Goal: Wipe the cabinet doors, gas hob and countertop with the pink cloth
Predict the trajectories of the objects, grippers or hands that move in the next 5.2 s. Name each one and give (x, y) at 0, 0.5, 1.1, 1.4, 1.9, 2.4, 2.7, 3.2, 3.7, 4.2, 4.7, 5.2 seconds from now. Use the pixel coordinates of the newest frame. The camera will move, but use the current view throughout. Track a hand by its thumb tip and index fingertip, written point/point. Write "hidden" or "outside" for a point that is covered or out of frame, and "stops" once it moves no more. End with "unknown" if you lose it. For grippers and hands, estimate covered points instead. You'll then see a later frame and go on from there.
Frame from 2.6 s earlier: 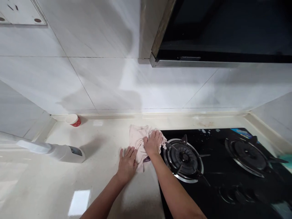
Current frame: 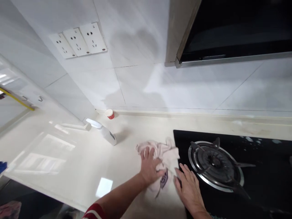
pink cloth: (160, 159) (120, 188) (154, 134) (169, 157) (168, 209) (164, 210) outside (151, 189) (147, 160) (108, 195) (153, 206) outside
left hand: (162, 165)/(158, 155) (118, 195)/(120, 178) (160, 134)/(155, 128) (178, 164)/(174, 156) outside/(168, 206) outside outside (156, 201)/(152, 185) (149, 164)/(141, 150) (105, 198)/(99, 183) outside/(151, 197) outside/(195, 212)
right hand: (176, 179)/(175, 170) (176, 180)/(176, 172) (180, 178)/(180, 168) (185, 181)/(188, 169) (180, 197)/(176, 191) outside/(160, 211) outside/(164, 218) (170, 211)/(165, 196) (153, 176)/(155, 162) (124, 218)/(114, 210) outside outside

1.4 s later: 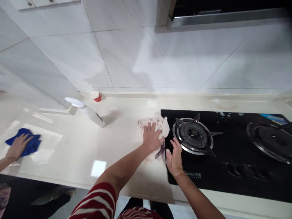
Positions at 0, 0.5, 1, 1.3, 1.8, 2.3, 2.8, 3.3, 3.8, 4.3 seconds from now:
pink cloth: (155, 133) (153, 172) (150, 174) (144, 185) (139, 160) (135, 137) (99, 170) (140, 173) (184, 187) (186, 162)
left hand: (163, 138)/(160, 132) (158, 192)/(153, 170) (140, 200)/(145, 188) (127, 191)/(126, 188) (142, 169)/(139, 157) (137, 140)/(129, 129) (96, 173)/(89, 161) (143, 184)/(139, 166) (179, 182)/(174, 171) (187, 181)/(186, 165)
right hand: (167, 150)/(171, 140) (162, 163)/(160, 159) (148, 194)/(146, 175) (149, 181)/(149, 180) (154, 174)/(150, 164) (141, 150)/(143, 139) (115, 185)/(105, 180) (158, 193)/(151, 190) (202, 197)/(193, 190) (183, 166)/(179, 157)

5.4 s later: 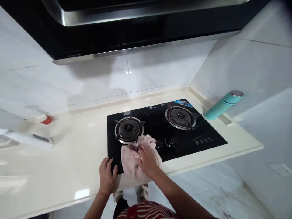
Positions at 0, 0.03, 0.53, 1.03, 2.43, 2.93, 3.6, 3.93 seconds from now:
pink cloth: (138, 158) (139, 160) (191, 146) (209, 146) (80, 187) (87, 189) (116, 161) (100, 161)
left hand: (115, 165)/(113, 159) (115, 165)/(113, 159) (116, 164)/(113, 157) (118, 165)/(114, 157) (89, 203)/(82, 184) (93, 195)/(95, 183) (121, 174)/(119, 157) (101, 165)/(101, 155)
right hand: (141, 157)/(139, 152) (142, 160)/(139, 156) (194, 143)/(196, 135) (211, 147)/(220, 144) (84, 198)/(86, 181) (96, 187)/(94, 185) (126, 167)/(123, 155) (108, 160)/(103, 151)

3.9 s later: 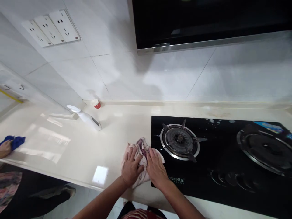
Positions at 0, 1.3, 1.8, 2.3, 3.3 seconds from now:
pink cloth: (142, 160) (85, 179) (76, 176) (123, 189) (126, 182)
left hand: (142, 164)/(143, 155) (82, 190)/(86, 184) (78, 191)/(83, 177) (120, 205)/(127, 197) (126, 190)/(134, 193)
right hand: (149, 163)/(146, 151) (154, 173)/(156, 164) (153, 173)/(156, 163) unknown

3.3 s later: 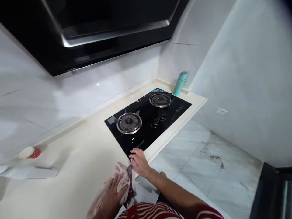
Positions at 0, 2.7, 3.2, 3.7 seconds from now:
pink cloth: (118, 187) (195, 105) (199, 99) hidden
right hand: (133, 159)/(130, 157) (196, 100)/(199, 102) (202, 97)/(204, 97) unknown

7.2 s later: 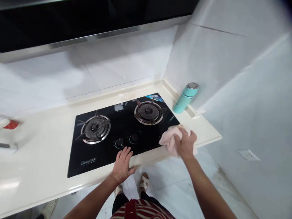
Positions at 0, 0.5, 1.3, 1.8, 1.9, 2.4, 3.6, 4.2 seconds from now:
pink cloth: (177, 140) (147, 155) (161, 149) (123, 164) (123, 165) (121, 165) (70, 187) (129, 173)
left hand: (136, 166)/(133, 153) (136, 171)/(132, 153) (118, 172)/(115, 161) (126, 174)/(118, 161) (136, 173)/(127, 157) (129, 168)/(125, 156) (81, 185)/(73, 178) (136, 180)/(141, 172)
right hand: (175, 136)/(180, 130) (134, 158)/(134, 149) (151, 152)/(152, 142) (136, 156)/(132, 151) (143, 151)/(139, 148) (134, 160)/(132, 155) (136, 161)/(134, 158) (138, 161)/(137, 157)

